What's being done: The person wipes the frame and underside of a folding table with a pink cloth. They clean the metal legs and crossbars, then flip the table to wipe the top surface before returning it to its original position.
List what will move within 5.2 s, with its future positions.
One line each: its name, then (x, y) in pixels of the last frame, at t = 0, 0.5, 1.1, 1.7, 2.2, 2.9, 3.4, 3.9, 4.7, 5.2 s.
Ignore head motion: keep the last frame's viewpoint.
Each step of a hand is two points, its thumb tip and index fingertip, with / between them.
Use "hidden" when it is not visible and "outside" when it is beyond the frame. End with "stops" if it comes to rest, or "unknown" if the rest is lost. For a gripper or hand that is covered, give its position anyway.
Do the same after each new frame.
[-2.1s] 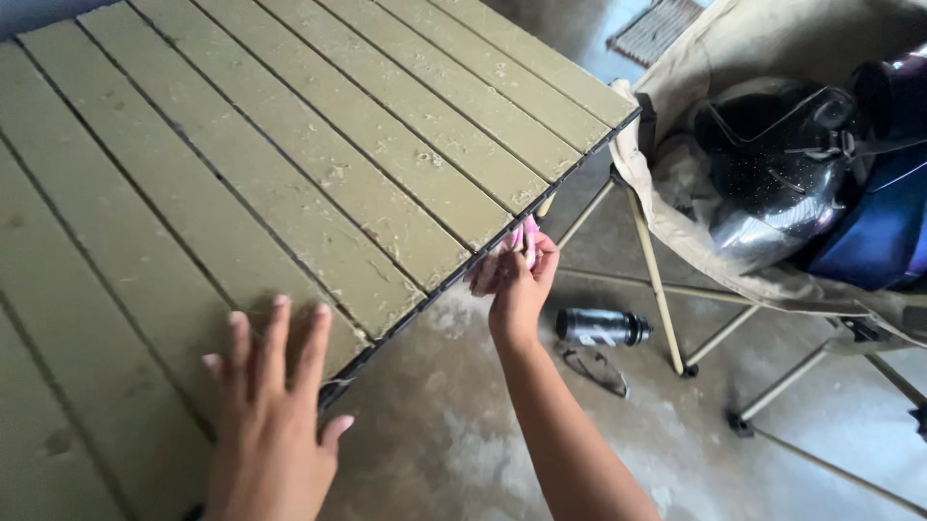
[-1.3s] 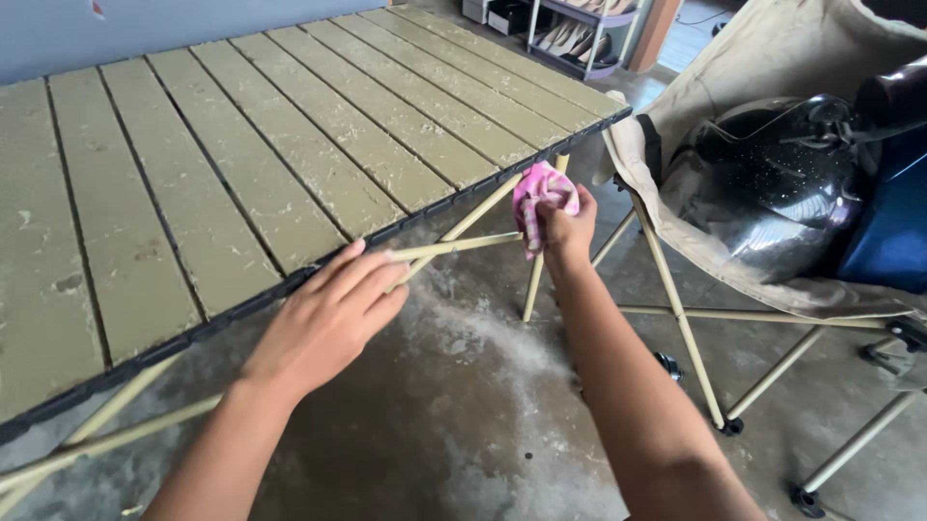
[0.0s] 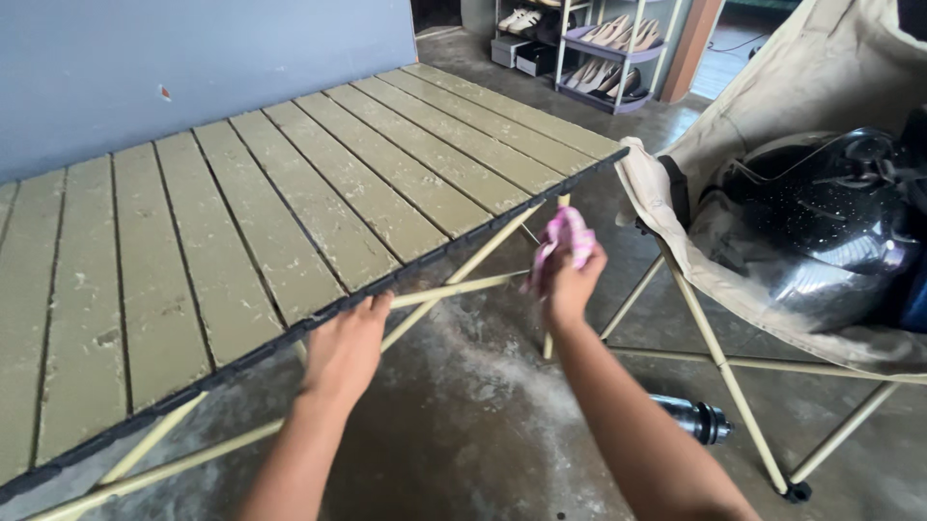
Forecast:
pink checkered cloth: (562, 242) (568, 197) (540, 230) (592, 224) (562, 236) (556, 236) (574, 234) (570, 197) (575, 204) (591, 223)
left hand: (369, 322)/(381, 297) (369, 318)/(385, 291) (369, 310)/(383, 285) (366, 309)/(383, 281) (362, 313)/(383, 283) (376, 315)/(400, 276) (326, 385)/(350, 339) (300, 368)/(323, 336) (332, 413)/(336, 368) (333, 405)/(332, 364)
right hand: (562, 251)/(583, 233) (551, 198)/(581, 179) (561, 205)/(547, 198) (619, 199)/(608, 191) (556, 237)/(560, 229) (558, 236)/(557, 222) (571, 240)/(569, 227) (570, 187)/(573, 178) (570, 209)/(578, 200) (591, 225)/(613, 203)

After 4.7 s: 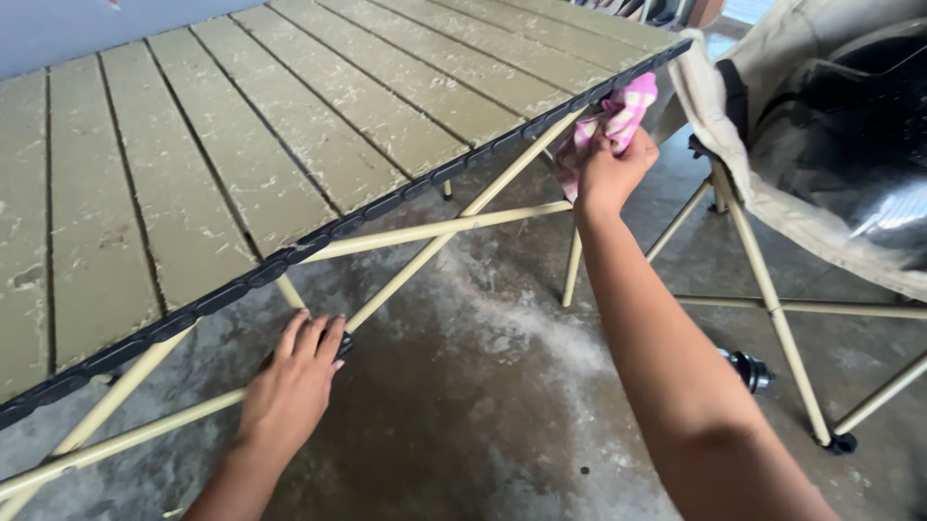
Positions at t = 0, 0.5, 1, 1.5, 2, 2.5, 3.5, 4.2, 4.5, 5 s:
pink checkered cloth: (611, 122) (631, 144) (505, 199) (494, 195) (528, 184) (583, 170) (618, 109) (598, 192) (579, 277) (590, 185)
left hand: (338, 364)/(339, 315) (339, 356)/(334, 311) (335, 355)/(331, 311) (335, 350)/(332, 306) (335, 348)/(329, 306) (337, 353)/(331, 310) (333, 351)/(329, 309) (337, 346)/(329, 314) (341, 334)/(332, 308) (344, 350)/(335, 313)
right hand: (604, 129)/(615, 116) (631, 146)/(659, 119) (510, 229)/(503, 203) (492, 239)/(495, 196) (532, 207)/(531, 176) (595, 159)/(592, 139) (607, 142)/(618, 120) (584, 215)/(590, 201) (572, 284)/(578, 277) (577, 200)/(579, 194)

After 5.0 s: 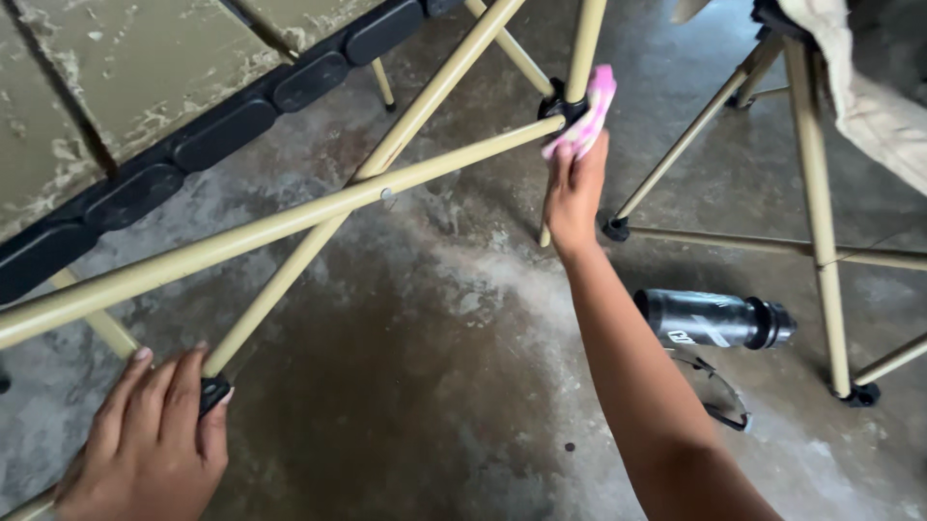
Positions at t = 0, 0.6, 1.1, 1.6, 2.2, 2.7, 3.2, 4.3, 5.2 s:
pink checkered cloth: (585, 119) (564, 189) outside (429, 123) (389, 220) (148, 333) (548, 179) (63, 380) outside
left hand: (220, 400)/(198, 349) (221, 377)/(197, 340) (197, 409)/(168, 366) (176, 436)/(146, 383) outside/(113, 497) outside/(95, 463) (115, 520)/(78, 506) outside/(59, 490) outside
right hand: (566, 141)/(569, 131) (557, 203)/(566, 190) outside (429, 194)/(359, 142) (426, 253)/(386, 198) (103, 365)/(40, 331) (513, 191)/(542, 164) (168, 404)/outside outside

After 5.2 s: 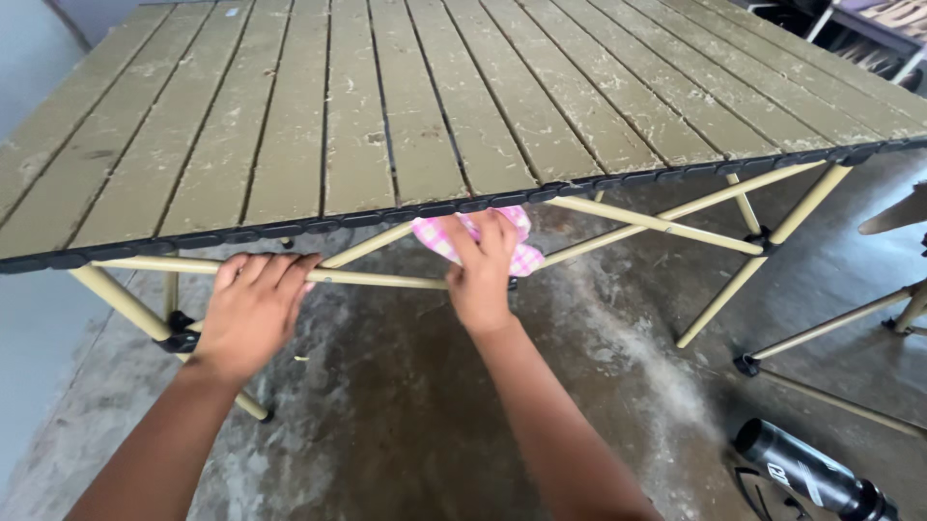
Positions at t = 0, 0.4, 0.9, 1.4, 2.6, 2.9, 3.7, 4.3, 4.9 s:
pink checkered cloth: (471, 234) (391, 248) (402, 241) (441, 214) (458, 269) (469, 262) (365, 295) (103, 293) (235, 293)
left hand: (307, 288)/(317, 255) (303, 284)/(306, 259) (292, 295)/(302, 249) (272, 307)/(296, 252) (278, 290)/(296, 248) (277, 291)/(294, 247) (171, 374)/(186, 311) (121, 331)/(124, 318) (116, 335)/(130, 314)
right hand: (463, 263)/(438, 218) (362, 270)/(329, 244) (361, 261)/(333, 230) (435, 244)/(401, 195) (477, 291)/(459, 254) (467, 287)/(460, 253) (387, 313)/(354, 287) (151, 309)/(81, 271) (259, 319)/(210, 271)

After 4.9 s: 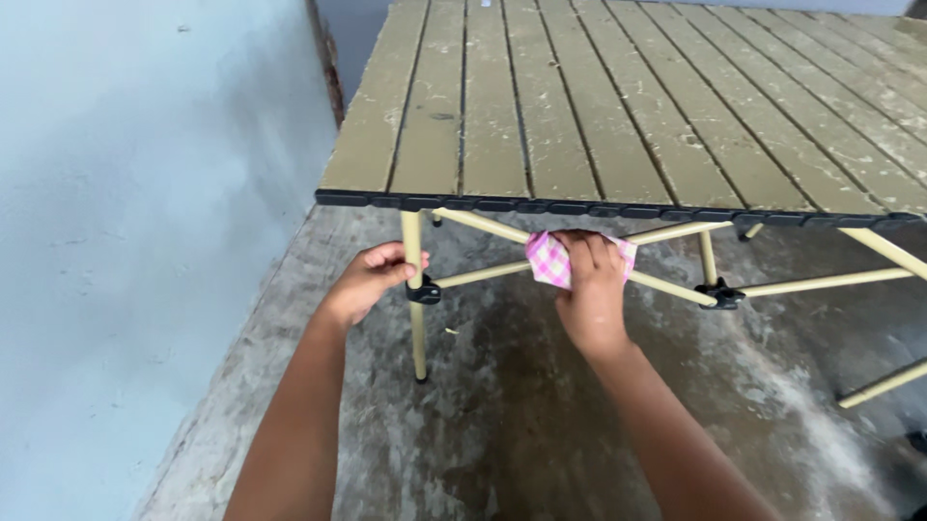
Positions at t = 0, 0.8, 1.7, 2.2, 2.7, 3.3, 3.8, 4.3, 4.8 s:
pink checkered cloth: (565, 258) (549, 266) (431, 265) (396, 249) (410, 254) (414, 275) (505, 273) (428, 282) (425, 277)
left hand: (414, 271)/(422, 256) (407, 269)/(415, 259) (355, 253)/(362, 237) (361, 239)/(379, 235) (362, 238)/(385, 237) (365, 236)/(386, 236) (397, 252)/(402, 244) (402, 269)/(405, 260) (414, 287)/(396, 254)
right hand: (571, 285)/(558, 234) (565, 298)/(549, 243) (407, 301)/(387, 288) (408, 265)/(406, 216) (397, 266)/(420, 237) (423, 287)/(426, 241) (520, 294)/(509, 251) (437, 291)/(434, 266) (417, 283)/(461, 241)

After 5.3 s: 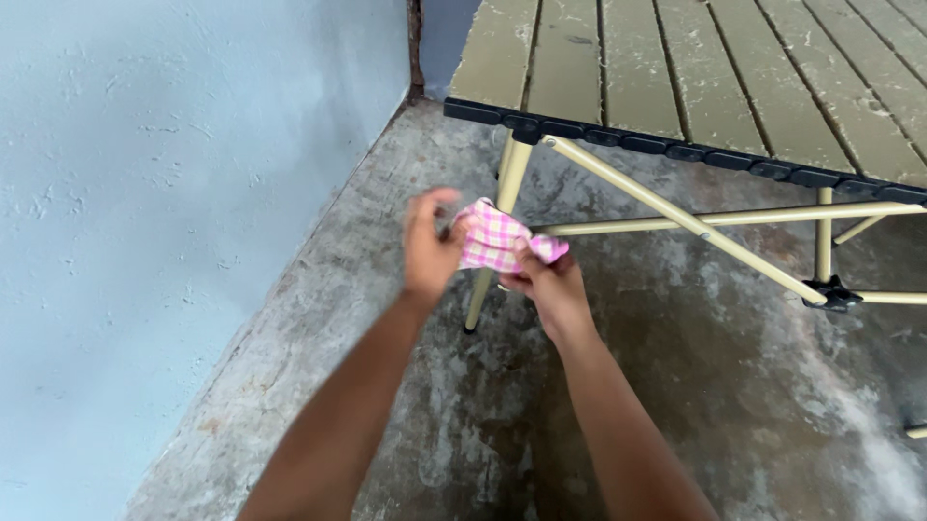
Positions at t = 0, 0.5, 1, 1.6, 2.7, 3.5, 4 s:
pink checkered cloth: (500, 239) (510, 244) (510, 241) (500, 280) (481, 334) (482, 242) (600, 249)
left hand: (470, 222)/(454, 202) (510, 244)/(454, 245) (507, 247)/(476, 244) (512, 286)/(494, 265) (492, 327)/(477, 317) (487, 241)/(475, 224) (614, 258)/(588, 220)
right hand: (521, 244)/(520, 242) (526, 246)/(528, 243) (526, 254)/(527, 244) (591, 342)/(592, 327) (562, 345)/(558, 338) (555, 338)/(551, 330) (658, 290)/(657, 235)

